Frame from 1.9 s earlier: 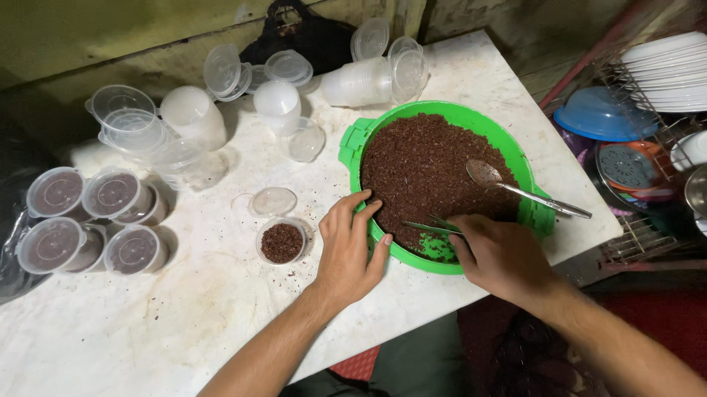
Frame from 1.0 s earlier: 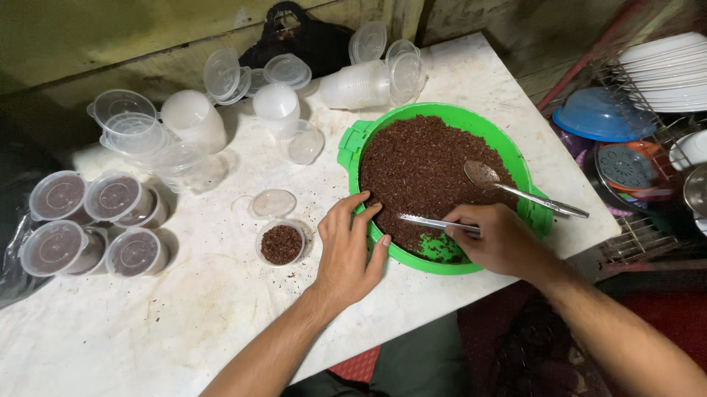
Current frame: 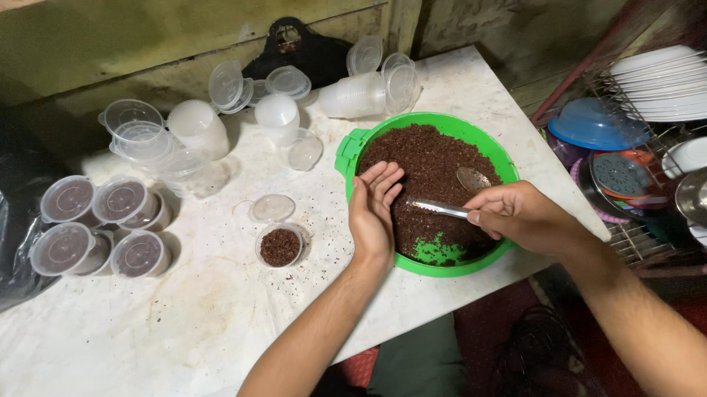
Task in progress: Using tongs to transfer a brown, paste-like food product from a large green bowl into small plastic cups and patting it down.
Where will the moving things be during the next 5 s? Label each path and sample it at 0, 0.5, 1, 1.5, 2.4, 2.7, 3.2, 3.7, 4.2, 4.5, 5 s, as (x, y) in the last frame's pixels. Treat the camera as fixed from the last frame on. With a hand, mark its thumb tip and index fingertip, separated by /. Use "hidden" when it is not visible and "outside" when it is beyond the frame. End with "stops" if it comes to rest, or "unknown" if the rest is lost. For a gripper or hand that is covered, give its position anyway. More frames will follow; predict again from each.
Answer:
metal tongs: (451, 211) (432, 218) (344, 224) (319, 240) (288, 209) (302, 218) (299, 226) (303, 229) (296, 235) stops
left hand: (354, 180)/(385, 163) (359, 191)/(398, 175) (226, 218)/(267, 188) (219, 235)/(227, 213) (286, 274)/(265, 236) stops
right hand: (474, 219)/(462, 220) (455, 227)/(440, 228) (362, 229)/(358, 233) (328, 248)/(323, 234) (291, 207)/(288, 202) (305, 217)/(302, 214) (298, 225)/(295, 222) (298, 228)/(296, 227) (288, 238)/(287, 236) (286, 238)/(285, 237) (285, 239)/(280, 240)

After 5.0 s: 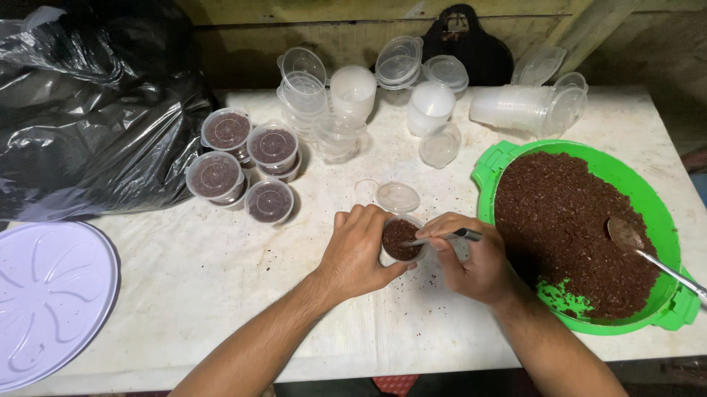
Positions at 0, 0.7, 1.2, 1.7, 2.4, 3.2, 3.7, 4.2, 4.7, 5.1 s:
right hand: (434, 237)/(433, 236) (434, 230)/(435, 227) (434, 226)/(436, 222) (445, 224)/(446, 222) (448, 226)/(448, 224) (441, 228)/(439, 228) (438, 236)/(435, 235) (439, 241)/(437, 238) (427, 241)/(426, 240) (426, 237)/(426, 237)

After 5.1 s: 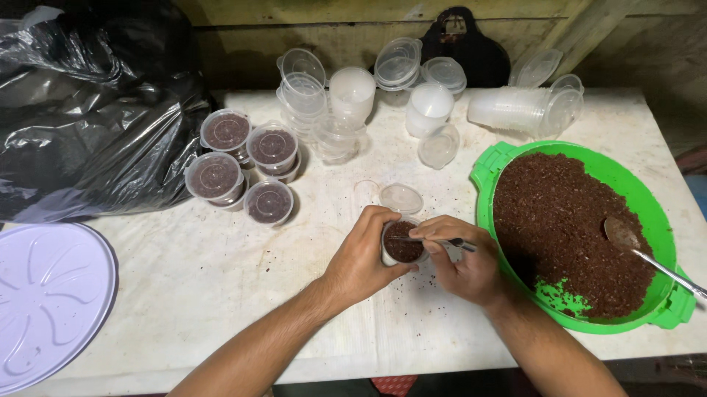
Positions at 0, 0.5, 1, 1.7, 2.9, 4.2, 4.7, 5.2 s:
metal tongs: (435, 241) (447, 234) (441, 238) (443, 239) (453, 236) hidden hidden hidden
right hand: (426, 237)/(426, 237) (442, 234)/(443, 231) (429, 235)/(430, 234) (434, 237)/(434, 234) (442, 233)/(441, 231) (440, 245)/(438, 242) (432, 247)/(432, 246) (430, 242)/(432, 239)

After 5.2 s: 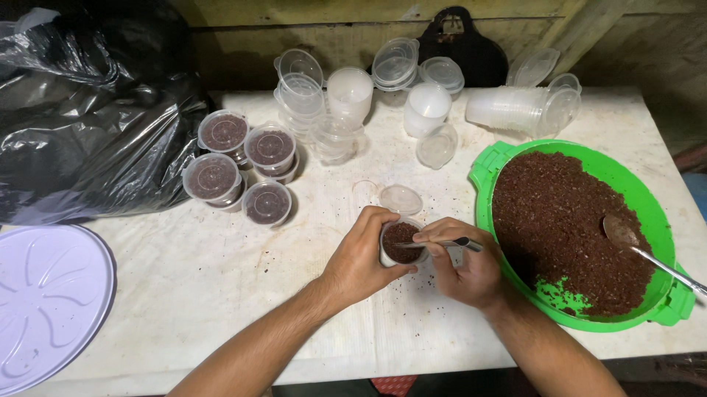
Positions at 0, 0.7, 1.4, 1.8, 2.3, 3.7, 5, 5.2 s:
metal tongs: hidden (456, 262) (447, 261) (444, 261) (444, 262) (596, 298) (560, 283) (570, 281)
left hand: (407, 267)/(396, 220) (417, 271)/(396, 216) (416, 270)/(395, 216) (416, 269)/(395, 215) (416, 269)/(394, 216) (534, 262)/(530, 225) (516, 262)/(527, 250) (517, 262)/(528, 250)
right hand: (428, 242)/(429, 239) (464, 275)/(479, 268) (463, 281)/(456, 261) (461, 281)/(454, 263) (462, 280)/(454, 263) (620, 324)/(612, 306) (575, 293)/(563, 285) (585, 287)/(571, 284)

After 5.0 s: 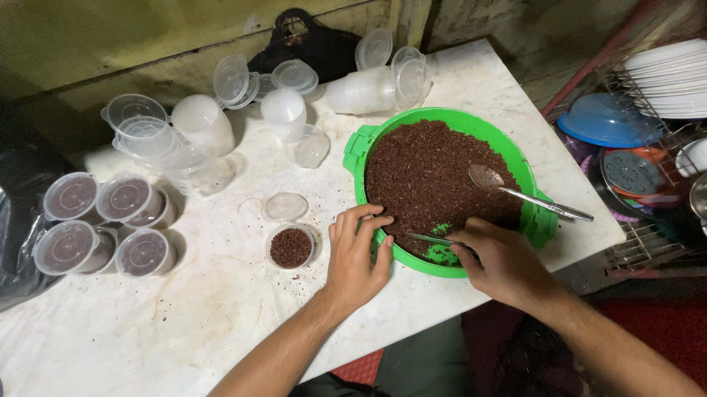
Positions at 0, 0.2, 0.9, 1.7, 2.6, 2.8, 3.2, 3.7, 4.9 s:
metal tongs: (444, 241) (450, 237) (461, 231) (468, 222) (335, 234) (326, 245) (325, 243) (303, 233) (308, 236)
left hand: (387, 237)/(391, 223) (387, 237)/(391, 223) (389, 211)/(390, 188) (380, 192)/(424, 176) (180, 243)/(209, 203) (201, 240)/(209, 211) (275, 286)/(258, 228) (295, 282)/(269, 236) (312, 271)/(277, 238)
right hand: (457, 246)/(448, 242) (462, 239)/(453, 239) (480, 236)/(470, 236) (491, 229)/(476, 226) (345, 238)/(339, 233) (336, 250)/(334, 239) (339, 254)/(334, 237) (310, 236)/(298, 215) (292, 243)/(294, 228)

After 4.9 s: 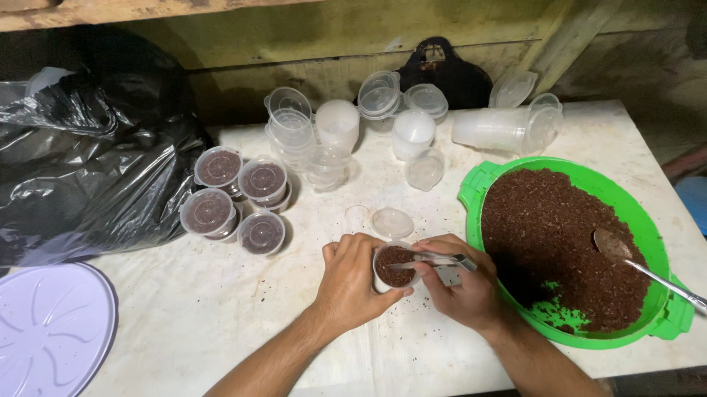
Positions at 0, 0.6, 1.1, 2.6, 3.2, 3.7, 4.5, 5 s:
metal tongs: (435, 260) (463, 252) (455, 257) (436, 262) (446, 257) stops
right hand: (416, 263)/(422, 249) (453, 250)/(457, 242) (441, 253)/(440, 251) (416, 259)/(417, 255) (437, 256)/(435, 250) (438, 255)/(436, 253) (434, 251)/(430, 248) (438, 248)/(435, 247)

